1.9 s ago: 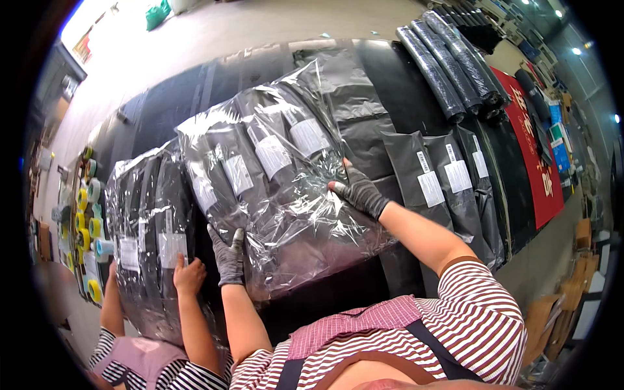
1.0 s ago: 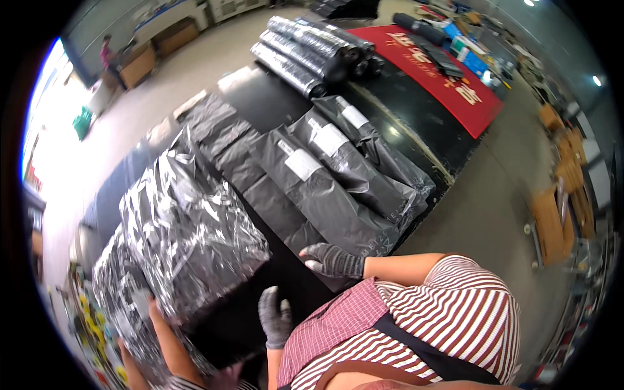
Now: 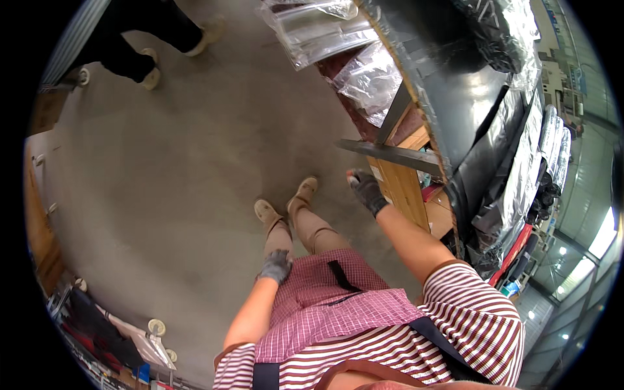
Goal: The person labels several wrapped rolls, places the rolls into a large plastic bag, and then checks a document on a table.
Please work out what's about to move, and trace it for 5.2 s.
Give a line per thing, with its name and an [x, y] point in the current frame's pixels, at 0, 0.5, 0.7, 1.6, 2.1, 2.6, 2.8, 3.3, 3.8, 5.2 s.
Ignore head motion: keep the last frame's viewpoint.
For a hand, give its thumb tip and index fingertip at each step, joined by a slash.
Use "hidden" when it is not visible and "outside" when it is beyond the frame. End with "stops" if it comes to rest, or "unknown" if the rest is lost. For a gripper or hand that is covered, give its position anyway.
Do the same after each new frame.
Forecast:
large clear plastic bag: [317, 29] [317, 29] [317, 33] [314, 33] [311, 29] [324, 28] [308, 23] [276, 74] [485, 368] [564, 216]
left hand: [290, 259]/[286, 250] [288, 261]/[283, 256] [285, 259]/[281, 255] [284, 255]/[280, 251] [284, 253]/[280, 249] [283, 249]/[279, 246] [284, 251]/[279, 249] [274, 237]/[271, 233] [289, 166]/[283, 145] [573, 65]/[573, 66]
right hand: [348, 178]/[348, 173] [318, 90]/[322, 87] [303, 54]/[310, 49] [306, 44]/[306, 45] [303, 39]/[309, 39] [344, 21]/[349, 24] [330, 17]/[335, 18] [301, 177]/[314, 173] unknown

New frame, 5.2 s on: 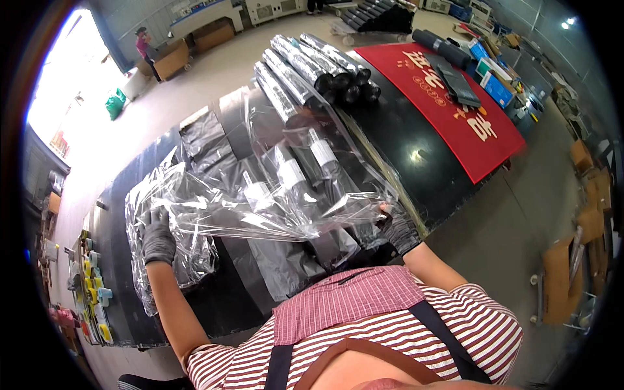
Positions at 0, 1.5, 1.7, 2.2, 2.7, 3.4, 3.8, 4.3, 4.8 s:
large clear plastic bag: [288, 185] [273, 215] [211, 226] [222, 241] [131, 208] [248, 194] [231, 193] [258, 205] [238, 182]
gray wrapped roll with white label: [271, 229] [271, 229] [271, 229] [271, 229] [318, 208] [349, 199] [340, 199] [346, 195] [340, 208]
left hand: [166, 231]/[166, 210] [201, 219]/[199, 221] [116, 256]/[115, 256] [197, 252]/[194, 244] [58, 159]/[42, 133] [231, 210]/[235, 199] [151, 195]/[153, 190] [250, 211]/[247, 200] [235, 235]/[232, 227]
right hand: [384, 206]/[382, 204] [372, 196]/[362, 191] [343, 209]/[330, 203] [293, 227]/[287, 208] [345, 226]/[349, 194] [303, 147]/[315, 143] [315, 165]/[321, 169] [338, 238]/[334, 233] [347, 219]/[351, 201]

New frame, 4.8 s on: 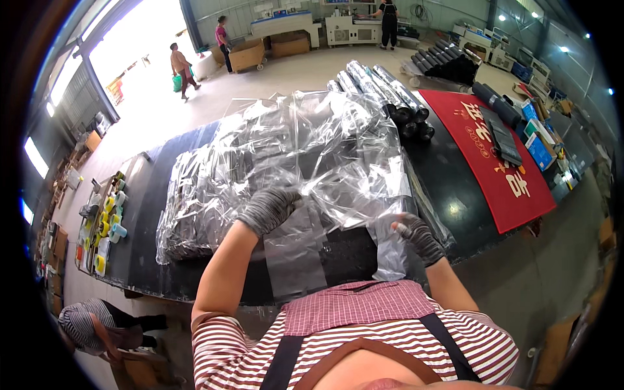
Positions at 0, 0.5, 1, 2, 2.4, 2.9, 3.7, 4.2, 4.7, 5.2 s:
large clear plastic bag: [317, 161] [310, 186] [309, 182] [296, 184] [317, 192] [313, 193] [302, 178] [318, 188] [318, 185] [302, 171]
gray wrapped roll with white label: [390, 210] [419, 201] [339, 235] [324, 159] [285, 163] stops
gray wrapped roll with white label: [352, 203] [352, 203] [352, 203] [352, 203] [352, 203] [398, 200] [348, 216] [312, 152] stops
gray wrapped roll with white label: [429, 210] [429, 210] [429, 210] [429, 210] [429, 210] [429, 210] [429, 210] [429, 210] [414, 199] [363, 240]
left hand: [298, 202]/[297, 196] [289, 156]/[285, 154] [296, 141]/[290, 142] [348, 229]/[347, 222] [293, 203]/[296, 197] [296, 190]/[295, 188] [346, 209]/[346, 200] [334, 221]/[335, 219] [336, 207]/[335, 204] [332, 174]/[327, 173]
right hand: [390, 228]/[397, 216] [428, 245]/[430, 228] [411, 290]/[407, 253] [327, 190]/[328, 176] [422, 223]/[432, 212] [411, 259]/[423, 232] [345, 213]/[338, 200] [414, 235]/[405, 238] [426, 233]/[433, 224] [438, 270]/[427, 253]

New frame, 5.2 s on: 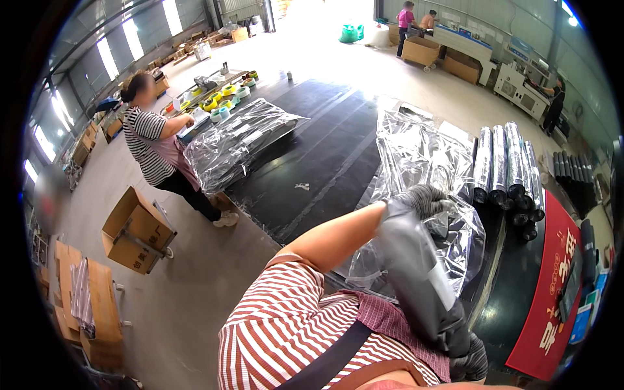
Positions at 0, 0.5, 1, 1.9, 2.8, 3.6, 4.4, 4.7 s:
large clear plastic bag: [424, 185] [427, 194] [427, 186] [423, 191] [398, 232] [403, 240] [390, 238] [389, 239]
gray wrapped roll with white label: [424, 278] [440, 283] [456, 214] [454, 196] hidden hidden [456, 203] [456, 203]
left hand: [446, 206]/[441, 203] [441, 236]/[446, 227] [439, 262]/[437, 258] [426, 282]/[430, 283] [329, 224]/[324, 218] [308, 255]/[308, 257] [306, 284]/[306, 285] [307, 286]/[306, 287]
right hand: [454, 347]/[457, 327] [432, 334]/[434, 314] [453, 207]/[458, 200] [413, 221]/[416, 221] [464, 321]/[470, 323] [446, 319]/[445, 322] [303, 295]/[306, 290] [298, 294]/[302, 289]

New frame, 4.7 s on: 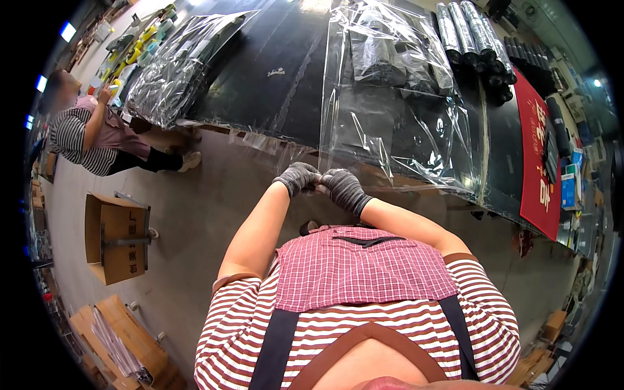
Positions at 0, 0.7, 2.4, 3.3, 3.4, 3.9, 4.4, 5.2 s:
large clear plastic bag: [395, 97] [389, 102] [388, 89] [382, 75] [385, 78] [387, 77] [382, 80] [389, 81]
left hand: [324, 176]/[321, 178] [312, 175]/[313, 177] [298, 153]/[300, 147] [319, 20]/[313, 28] [329, 32]/[321, 39] [356, 41]/[355, 25] [354, 64]/[346, 55] [339, 55]/[340, 60]
right hand: [320, 186]/[320, 181] [407, 202]/[409, 199] [482, 173]/[478, 172] [467, 65]/[466, 75] [458, 74]/[459, 84] [459, 70]/[462, 65] [430, 77]/[438, 68] [435, 96]/[439, 100]

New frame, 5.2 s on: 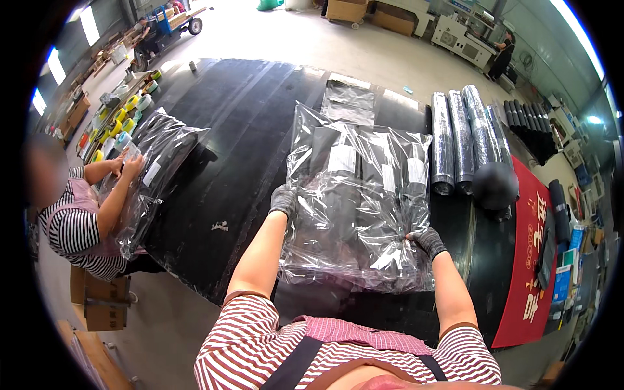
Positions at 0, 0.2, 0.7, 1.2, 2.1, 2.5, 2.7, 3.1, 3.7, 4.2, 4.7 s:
large clear plastic bag: [359, 205] [358, 201] [348, 224] [258, 228] [279, 218] stops
gray wrapped roll with white label: [336, 195] [332, 194] [303, 242] [214, 258] hidden hidden hidden hidden hidden hidden hidden
gray wrapped roll with white label: [380, 205] [379, 201] [358, 240] [276, 261] hidden hidden hidden hidden hidden hidden hidden
gray wrapped roll with white label: [416, 205] [412, 202] [400, 237] [338, 278] hidden hidden hidden hidden hidden hidden hidden
left hand: [296, 184]/[298, 189] [300, 177]/[302, 175] [275, 192]/[283, 192] [153, 204]/[140, 189] outside unknown
right hand: [407, 236]/[413, 235] [409, 230]/[416, 227] [419, 270]/[419, 256] [332, 261]/[347, 250] [209, 320]/[206, 306] [184, 316]/[178, 302] [174, 295]/[172, 280] [156, 258]/[158, 248] [177, 253]/[186, 244] [132, 212]/[137, 211] [99, 182]/[101, 180]

